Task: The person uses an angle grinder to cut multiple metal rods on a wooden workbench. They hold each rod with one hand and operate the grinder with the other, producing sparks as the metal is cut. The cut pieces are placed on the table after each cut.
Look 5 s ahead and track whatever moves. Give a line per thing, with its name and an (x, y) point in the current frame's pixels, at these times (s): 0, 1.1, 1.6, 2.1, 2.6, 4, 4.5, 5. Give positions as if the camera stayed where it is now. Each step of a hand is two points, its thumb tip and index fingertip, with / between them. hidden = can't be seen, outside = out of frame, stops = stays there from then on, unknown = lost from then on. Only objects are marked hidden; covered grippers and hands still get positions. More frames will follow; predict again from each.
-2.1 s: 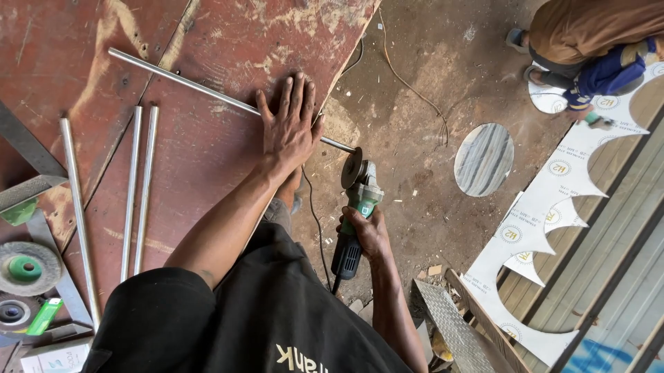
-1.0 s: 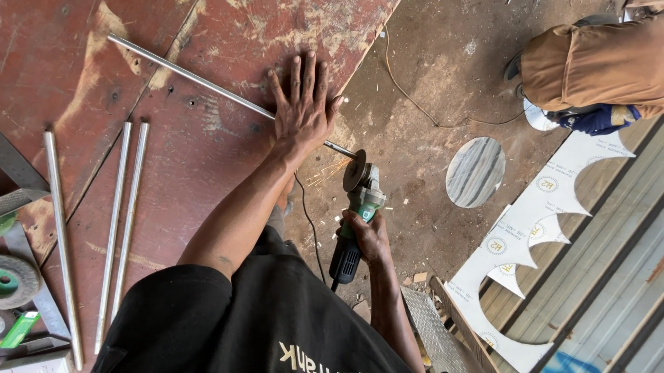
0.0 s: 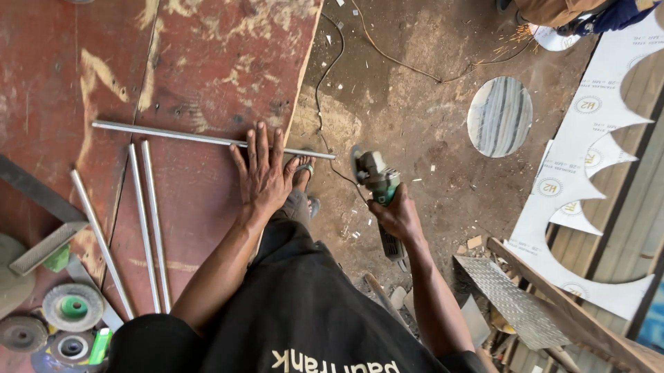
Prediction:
green angle grinder: (384, 197) (356, 166) (360, 184) (349, 177) (341, 172) (344, 133) (340, 145) (341, 152)
steel rod: (214, 140) (238, 68) (240, 101) (251, 78) (274, 30) (298, 15) (305, 4) (278, 41)
left hand: (298, 159)/(279, 128) (305, 48)/(276, 14) (294, 133)/(275, 96) (297, 100)/(274, 61) (291, 20)/outside (301, 31)/outside (305, 24)/outside (299, 82)/(278, 42)
right hand: (362, 205)/(386, 198) (348, 177)/(367, 170) (347, 192)/(366, 188) (334, 180)/(351, 176) (331, 180)/(348, 172) (329, 126)/(345, 130) (334, 146)/(348, 146) (333, 154)/(352, 144)

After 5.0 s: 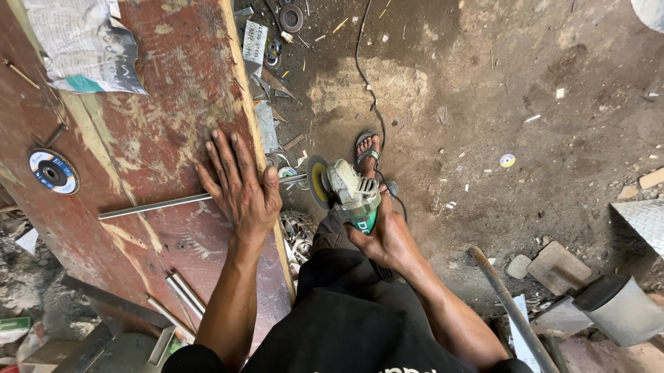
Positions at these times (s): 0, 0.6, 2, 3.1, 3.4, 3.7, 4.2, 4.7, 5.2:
green angle grinder: (360, 213) (382, 213) (456, 193) (510, 240) (523, 264) (506, 300) (472, 285) (394, 258) (413, 282)
steel rod: (203, 197) (188, 220) outside (120, 265) stops
steel rod: (191, 293) (191, 293) (191, 293) (191, 293) (226, 296) (222, 313) (206, 239) (211, 231) (197, 245)
left hand: (275, 171)/(237, 134) (294, 187)/(259, 152) outside/(128, 348) (187, 262)/(196, 262) (237, 254)/(232, 257) (221, 264)/(211, 260) (268, 182)/(268, 165) (301, 192)/(300, 184) (308, 207)/(294, 198)
right hand: (346, 227)/(378, 188) (369, 237)/(399, 210) (433, 216)/(462, 197) (483, 242)/(501, 233) (501, 262)/(513, 251) (488, 299)/(499, 283) (460, 282)/(462, 267) (367, 255)/(382, 248) (389, 278)/(399, 266)

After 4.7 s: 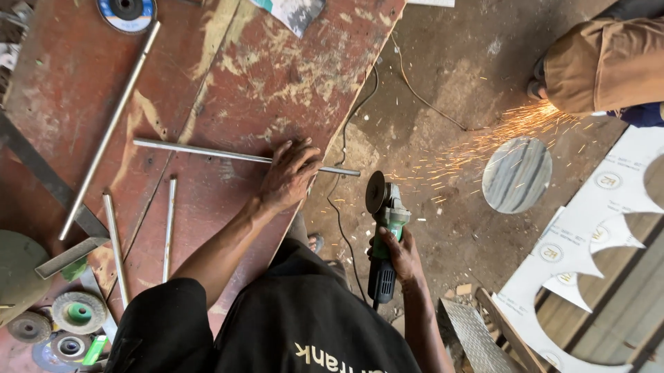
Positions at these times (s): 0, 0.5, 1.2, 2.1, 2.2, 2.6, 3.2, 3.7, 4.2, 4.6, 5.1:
green angle grinder: (387, 238) (388, 263) (380, 254) (356, 255) (357, 254) (358, 250) (354, 253) (353, 254) (366, 247) (370, 247) (360, 237)
steel rod: (247, 157) (239, 155) (251, 139) (244, 138) (244, 138) (243, 136) (242, 139) (243, 138) (254, 124) (237, 158) (256, 135)
left hand: (316, 172)/(323, 165) (321, 185)/(311, 173) (341, 144)/(334, 113) (341, 153)/(332, 117) (342, 154)/(333, 117) (341, 159)/(333, 121) (336, 166)/(332, 132) (335, 163)/(332, 128) (358, 133)/(344, 96) (318, 198)/(311, 164) (338, 152)/(327, 113)
right hand: (372, 228)/(374, 232) (376, 253)/(376, 252) (360, 252)/(366, 249) (345, 249)/(349, 248) (346, 250)/(354, 247) (347, 246)/(351, 246) (338, 247)/(345, 250) (339, 246)/(346, 250) (355, 243)/(361, 239) (352, 245)/(373, 245) (344, 241)/(365, 240)

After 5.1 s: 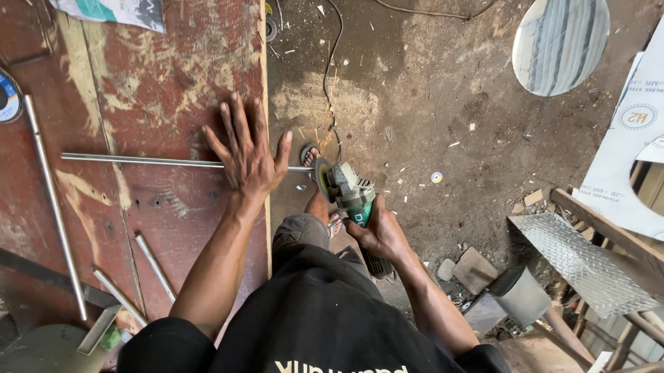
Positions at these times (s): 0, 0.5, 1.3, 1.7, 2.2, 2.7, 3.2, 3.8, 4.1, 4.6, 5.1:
green angle grinder: (359, 212) (369, 196) (355, 178) (358, 191) (376, 193) (364, 184) (351, 186) (345, 171) (370, 160) (405, 122) (420, 164)
steel rod: (188, 163) (188, 123) (179, 90) (189, 77) (183, 150) (194, 167) (191, 149) (181, 112) (183, 109) (81, 204) (212, 158)
left hand: (290, 135)/(258, 99) (284, 132)/(264, 94) (287, 99)/(259, 58) (294, 42)/(262, 5) (274, 181)/(263, 160) (278, 169)/(255, 143) (266, 141)/(237, 108) (225, 37)/(188, 8) (267, 114)/(267, 105) outside (161, 148)/(123, 153)
right hand: (341, 225)/(368, 212) (352, 207)/(379, 196) (343, 193)/(368, 176) (347, 206)/(370, 190) (361, 205)/(388, 191) (355, 202)/(373, 180) (340, 201)/(358, 182) (338, 184)/(358, 168) (363, 176)/(380, 163) (389, 124)/(401, 110) (399, 163)/(417, 157)

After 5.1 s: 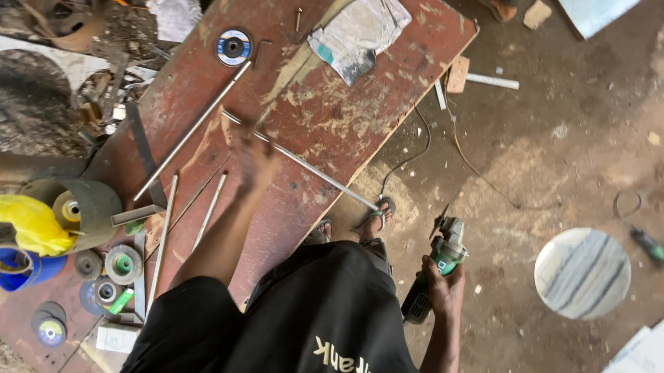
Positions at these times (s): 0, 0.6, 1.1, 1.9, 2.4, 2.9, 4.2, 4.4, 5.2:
green angle grinder: (438, 267) (382, 254) (380, 250) (401, 245) (408, 246) (423, 239) (424, 252) (399, 259) (388, 238)
steel rod: (301, 162) (301, 139) (303, 139) (312, 130) (308, 134) (298, 145) (301, 140) (294, 155) (308, 136)
left hand: (278, 133)/(256, 120) (357, 158)/(355, 132) (363, 166)/(361, 139) (389, 145)/(378, 114) (392, 134)/(377, 104) (385, 177)/(368, 138) (366, 168)/(359, 137) (342, 200)/(341, 170) (359, 157)/(354, 127)
right hand: (424, 255)/(438, 261) (365, 241)/(372, 245) (370, 237)/(375, 245) (388, 235)/(395, 239) (385, 241)/(395, 245) (406, 237)/(415, 236) (406, 249)/(430, 257) (384, 259)/(405, 266) (376, 242)/(399, 243)

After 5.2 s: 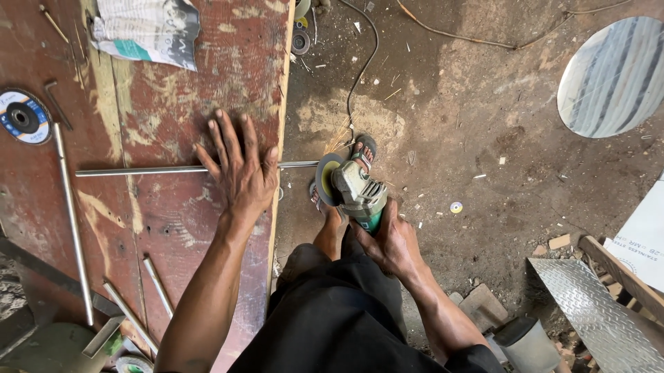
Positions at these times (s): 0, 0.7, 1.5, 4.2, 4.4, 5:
green angle grinder: (365, 212) (358, 205) (357, 194) hidden (483, 235) (449, 279)
steel rod: (197, 169) (210, 171) (206, 124) (133, 212) stops
steel rod: (132, 319) (132, 319) (132, 319) (132, 319) (175, 352) (221, 263)
left hand: (275, 152)/(248, 115) (269, 165)/(235, 127) (226, 85)/(217, 61) (200, 260)/(185, 265) (198, 261)/(165, 266) (275, 196)/(296, 178)
right hand: (353, 226)/(382, 208) (345, 212)/(370, 177) (343, 203)/(364, 192) unknown

